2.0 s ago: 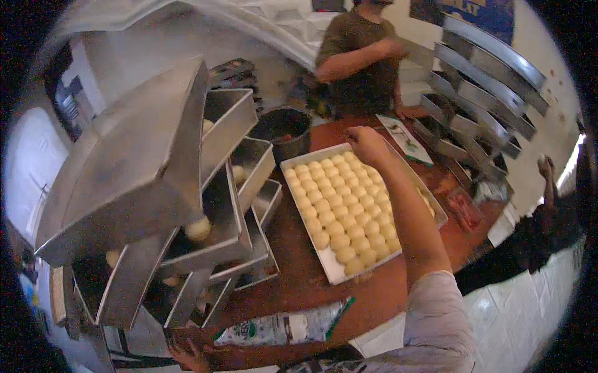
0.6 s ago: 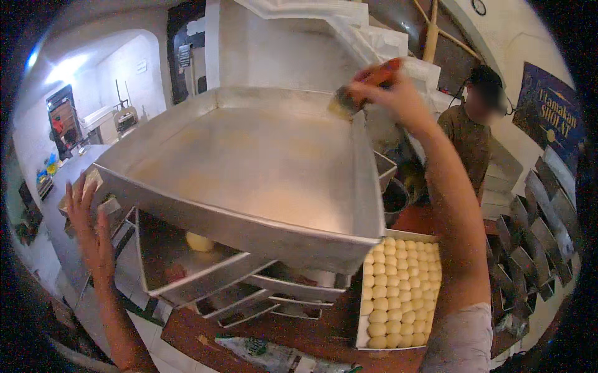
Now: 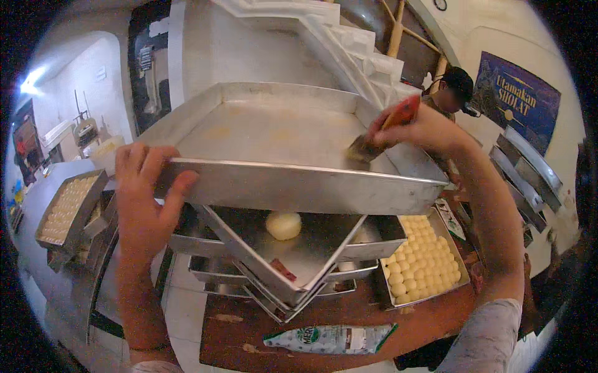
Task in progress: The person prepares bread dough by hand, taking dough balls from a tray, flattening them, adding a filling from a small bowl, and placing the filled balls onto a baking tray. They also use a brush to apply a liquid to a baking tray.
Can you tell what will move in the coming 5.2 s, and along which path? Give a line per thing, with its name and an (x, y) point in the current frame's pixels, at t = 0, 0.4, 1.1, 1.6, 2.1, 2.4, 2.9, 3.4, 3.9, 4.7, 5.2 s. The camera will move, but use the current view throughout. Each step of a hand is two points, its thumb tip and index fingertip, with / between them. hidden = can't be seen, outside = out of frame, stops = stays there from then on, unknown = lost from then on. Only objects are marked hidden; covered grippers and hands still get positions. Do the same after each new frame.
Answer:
pastry brush with red-orange handle: (381, 131) (291, 104) (220, 95) (248, 124) (427, 163) (364, 179) (365, 186) (365, 186) hidden hidden hidden
small red label: hidden hidden hidden hidden hidden hidden hidden hidden hidden (483, 257) (426, 144)
pale dough ball: (378, 274) (378, 274) (378, 274) (378, 274) (378, 274) (378, 274) (378, 274) (387, 310) (312, 350) (318, 353) (320, 354)
left hand: (184, 179)/(169, 160) (189, 180)/(165, 161) (202, 196)/(176, 169) (161, 184)/(130, 159) (161, 347)/(164, 317) outside/(270, 363) outside/(275, 366) (322, 355)/(317, 335) (320, 347)/(315, 338) (323, 348)/(318, 347) (328, 359)/(323, 347)
right hand: (384, 140)/(377, 138) (311, 120)/(306, 119) (227, 104)/(228, 105) (293, 62)/(283, 67) (414, 155)/(413, 154) (361, 175)/(364, 173) (377, 243)/(375, 238) (393, 309)/(396, 290) (459, 286)/(459, 283) (484, 254)/(483, 252) (446, 139)/(435, 127)

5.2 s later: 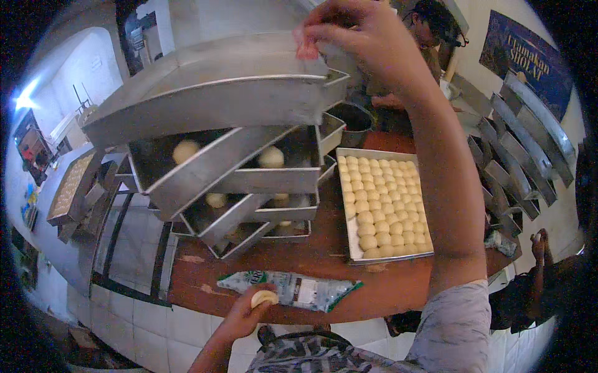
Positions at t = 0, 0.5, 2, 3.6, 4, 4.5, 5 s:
pale dough ball: (264, 299) (254, 288) (213, 293) (253, 310) (252, 275) (243, 27) (257, 73)
left hand: (270, 306)/(268, 292) (250, 288)/(248, 279) (221, 314)/(207, 284) (233, 258)/(287, 260) (280, 275)/(262, 260) (188, 252)/(167, 222) (217, 22)/(229, 31)
right hand: (326, 30)/(324, 25) (245, 313)/(244, 304) (224, 302)/(212, 274) (266, 320)/(264, 315) (276, 286)/(272, 263) (261, 48)/(251, 13) (261, 34)/(262, 23)

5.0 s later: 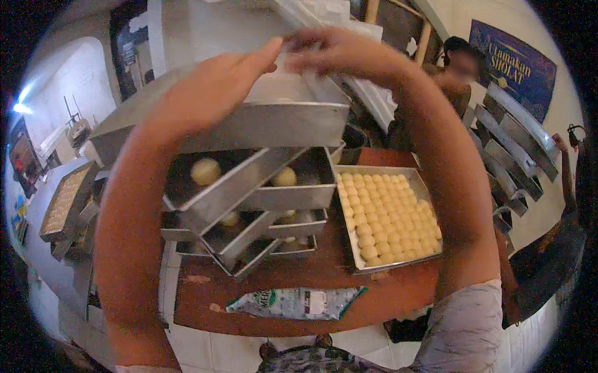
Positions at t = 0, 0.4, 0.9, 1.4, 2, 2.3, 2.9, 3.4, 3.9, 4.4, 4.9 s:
pale dough ball: hidden (374, 251) (374, 239) (208, 330) (254, 307) (241, 306) (238, 304) (281, 300) (299, 305) (305, 302) (294, 298)
left hand: (261, 50)/(262, 58) (294, 144)/(279, 124) (281, 291)/(273, 227) (213, 328)/(217, 328) (244, 301)/(252, 300) (246, 313)/(243, 302) (246, 324)/(228, 298) (268, 277)/(281, 283) (292, 285)/(296, 293) (301, 285)/(309, 287) (247, 281)/(297, 262)
right hand: (292, 65)/(287, 53) (378, 224)/(375, 218) (381, 245)/(379, 232) (254, 312)/(255, 288) (266, 299)/(264, 288) (257, 304)/(257, 293) (250, 314)/(236, 285) (295, 307)/(290, 299) (304, 298)/(302, 288) (308, 293)/(303, 282) (312, 288)/(310, 288)

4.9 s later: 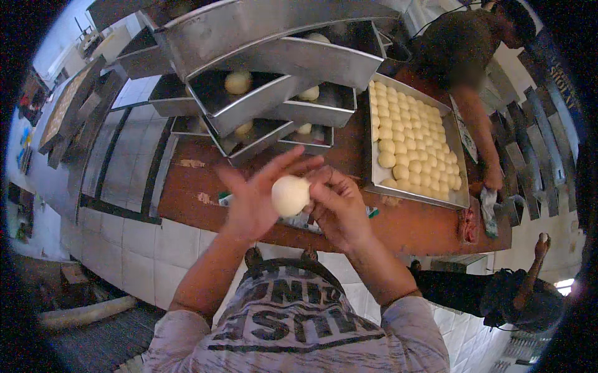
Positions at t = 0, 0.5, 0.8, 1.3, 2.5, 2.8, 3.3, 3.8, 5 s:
pale dough ball: (291, 196) (252, 179) outside hidden hidden hidden hidden hidden hidden
pale dough ball: hidden hidden hidden hidden (200, 225) (199, 210) (231, 200) (207, 195) (279, 207)
left hand: (232, 158)/(305, 147) (269, 186)/(258, 163) (196, 193)/(176, 129) (203, 213)/(201, 192) (199, 215)/(202, 209) (202, 213)/(193, 200) (226, 200)/(233, 194) (208, 219)/(202, 191) (267, 190)/(276, 194)
right hand: (318, 187)/(315, 186) (269, 203)/(245, 158) (181, 28)/outside outside (258, 197)/(267, 170) (252, 210)/(256, 192) (252, 201)/(254, 191) (251, 207)/(247, 185) (285, 199)/(283, 188)

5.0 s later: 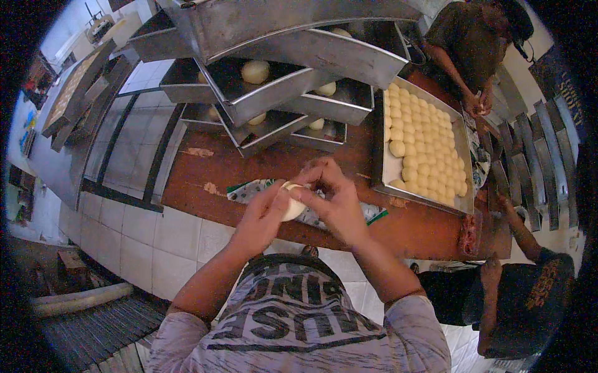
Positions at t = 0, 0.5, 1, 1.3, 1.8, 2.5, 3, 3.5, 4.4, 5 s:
pale dough ball: (292, 201) (252, 219) (225, 183) (147, 185) hidden hidden hidden hidden hidden hidden
pale dough ball: hidden hidden hidden hidden hidden (397, 147) (324, 191) (194, 204) (239, 190) (237, 185)
left hand: (280, 184)/(288, 188) (234, 148)/(288, 151) (248, 184)/(220, 165) (220, 184)/(197, 144) (169, 191)/(166, 183) (215, 196)/(216, 189) (298, 206)/(290, 176) (202, 206)/(198, 199) (244, 202)/(242, 184) (243, 189)/(237, 163)
right hand: (299, 194)/(297, 183) (266, 240)/(266, 227) (250, 192)/(236, 161) (203, 216)/(145, 155) outside (408, 133)/(412, 128) (349, 183)/(346, 169) (261, 205)/(268, 183) (259, 188)/(265, 180) (256, 206)/(248, 173)

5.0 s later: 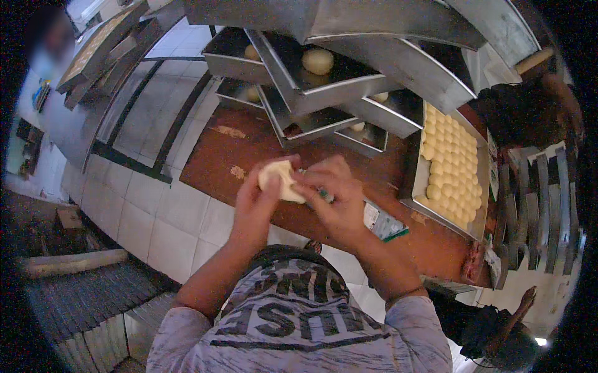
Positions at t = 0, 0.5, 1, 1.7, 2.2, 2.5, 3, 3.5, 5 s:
white and green filling piping bag: (364, 213) (364, 213) (364, 213) (364, 213) (364, 213) (364, 213) (364, 213) (364, 213) (338, 213)
pale dough ball: (281, 180) (316, 192) (291, 209) (298, 180) hidden outside outside hidden hidden
left hand: (287, 186)/(283, 156) (314, 178)/(316, 179) (293, 169)/(309, 184) (327, 177)/(308, 161) (263, 174)/(257, 167) (251, 180)/(241, 170) (251, 180)/(241, 172) (232, 177)/(227, 170) (292, 188)/(286, 176)
right hand: (296, 205)/(295, 169) (323, 194)/(324, 174) (312, 220)/(311, 202) (331, 191)/(336, 157) unknown

